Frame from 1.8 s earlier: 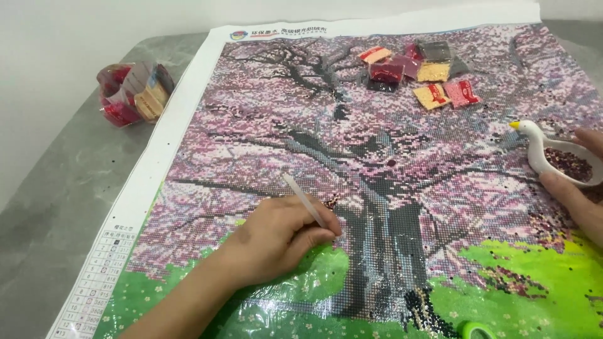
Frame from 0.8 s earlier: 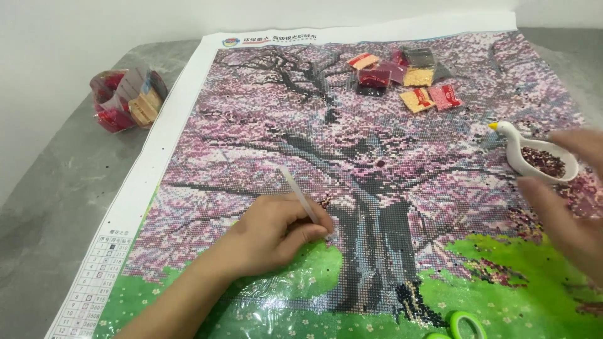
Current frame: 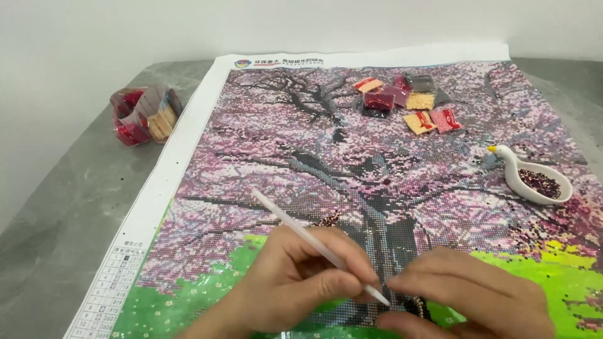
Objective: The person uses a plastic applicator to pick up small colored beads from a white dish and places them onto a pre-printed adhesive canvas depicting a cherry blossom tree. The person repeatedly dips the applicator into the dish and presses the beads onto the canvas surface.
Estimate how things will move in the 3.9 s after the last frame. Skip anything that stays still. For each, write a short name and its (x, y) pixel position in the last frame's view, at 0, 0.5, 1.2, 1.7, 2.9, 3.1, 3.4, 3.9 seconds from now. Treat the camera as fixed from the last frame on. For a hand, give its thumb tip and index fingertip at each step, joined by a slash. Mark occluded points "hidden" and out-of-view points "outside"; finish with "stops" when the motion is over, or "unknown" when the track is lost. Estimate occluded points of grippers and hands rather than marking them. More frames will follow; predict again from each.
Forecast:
translucent white applicator pen: (320, 248) (327, 260) (311, 230) (317, 234) (310, 265) (312, 269) (310, 249) (312, 245)
left hand: (358, 282)/(370, 276) (373, 296)/(383, 290) (345, 261)/(353, 259) (351, 266)/(359, 262) (372, 291)/(378, 282) (375, 295)/(382, 284) (363, 275)/(369, 267) (362, 273)/(368, 269)
right hand: (375, 315)/(385, 283) outside/(406, 309) (388, 309)/(382, 311) (393, 328)/(381, 308) (467, 336)/(414, 301) (442, 330)/(404, 305) (417, 322)/(396, 280) outside/(383, 322)

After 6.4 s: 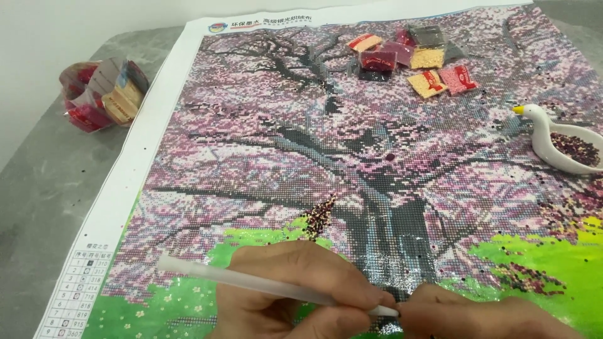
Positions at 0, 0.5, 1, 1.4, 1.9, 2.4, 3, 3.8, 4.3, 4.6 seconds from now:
translucent white applicator pen: (278, 287) (284, 274) (307, 279) (269, 214) (169, 138) (261, 207) (345, 278) (350, 264) (352, 258) (359, 254)
left hand: (372, 309)/(374, 293) (366, 304)/(370, 289) (381, 316)/(381, 308) (332, 245)/(339, 241) (230, 143)/(235, 141) (318, 239)/(323, 230) (390, 327)/(377, 323) (387, 309)/(382, 307) stops

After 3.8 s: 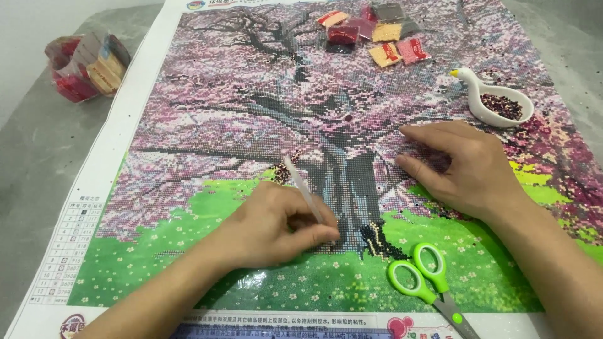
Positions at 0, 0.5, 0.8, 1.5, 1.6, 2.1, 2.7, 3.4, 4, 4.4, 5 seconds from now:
translucent white applicator pen: (308, 199) (310, 195) (317, 193) (317, 195) (318, 195) (320, 197) (311, 196) (267, 168) (249, 158) stops
left hand: (335, 231)/(333, 232) (337, 232)/(334, 234) (340, 231)/(336, 235) (340, 232)/(336, 238) (340, 232)/(336, 238) (340, 234)/(336, 240) (340, 231)/(333, 237) (309, 200)/(309, 202) (291, 184)/(294, 191) stops
right hand: (400, 162)/(404, 131) (401, 161)/(406, 132) (402, 161)/(406, 130) (403, 159)/(406, 131) (402, 161)/(406, 131) (403, 160)/(407, 132) (403, 160)/(406, 132) (370, 224)/(366, 199) (345, 285)/(335, 250) (345, 293)/(337, 253) (340, 293)/(342, 258)

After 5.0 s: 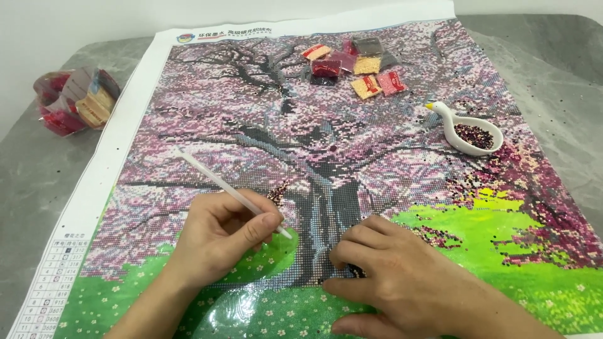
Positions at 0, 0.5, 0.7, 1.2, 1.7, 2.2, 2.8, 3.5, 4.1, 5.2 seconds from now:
translucent white applicator pen: (236, 195) (264, 171) (273, 199) (291, 207) (258, 149) (257, 137) (269, 126) (285, 125) (279, 128) (296, 135)
left hand: (277, 219)/(280, 224) (271, 204)/(250, 222) (270, 212)/(247, 227) (281, 218)/(272, 216) (247, 181)/(258, 187) (288, 154)/(296, 157) (290, 126)/(285, 120) (292, 128)/(288, 121) (291, 124)/(287, 121) (300, 132)/(295, 132)
right hand: (327, 330)/(329, 292) (358, 232)/(364, 214) (395, 182)/(406, 145) (392, 188)/(390, 157) (412, 173)/(402, 139) (327, 150)/(334, 152) (318, 136)/(314, 133) (321, 138)/(320, 131) (324, 139)/(325, 131) (373, 109)/(374, 110)

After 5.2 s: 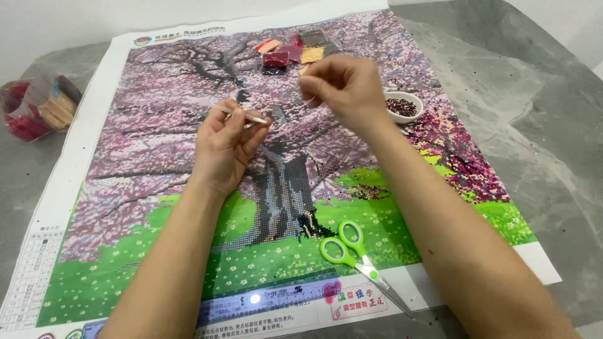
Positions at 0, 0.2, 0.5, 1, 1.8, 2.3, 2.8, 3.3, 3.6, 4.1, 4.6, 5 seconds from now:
translucent white applicator pen: (240, 114) (276, 110) (424, 253) (436, 286) (418, 253) (323, 253) (201, 256) (209, 206) (237, 214) (246, 228) (243, 219) (248, 218)
left hand: (243, 111)/(240, 111) (304, 133)/(298, 125) (441, 273)/(440, 272) (451, 303)/(446, 309) (454, 284)/(430, 267) (461, 275)/(429, 274) (293, 236)/(280, 236) (246, 216)/(241, 212) (264, 220)/(262, 224) (269, 229)/(268, 227) (266, 225)/(266, 226) (271, 230)/(267, 231)
right hand: (298, 84)/(301, 86) (326, 109)/(329, 107) (326, 131)/(330, 129) (325, 142)/(330, 138) (325, 137)/(320, 124) (320, 143)/(318, 137) (318, 147)/(318, 141) stops

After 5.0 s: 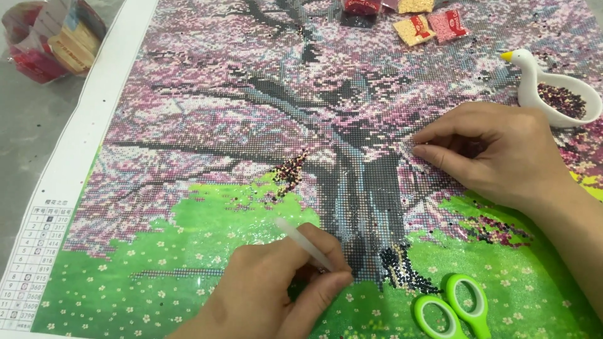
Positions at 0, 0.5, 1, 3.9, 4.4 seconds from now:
left hand: (345, 276)/(337, 273) (344, 268)/(333, 262) (340, 319)/(347, 311) unknown
right hand: (414, 151)/(416, 141) (415, 150)/(416, 142) (415, 153)/(415, 142) (393, 317)/(366, 277) (392, 317)/(364, 277)

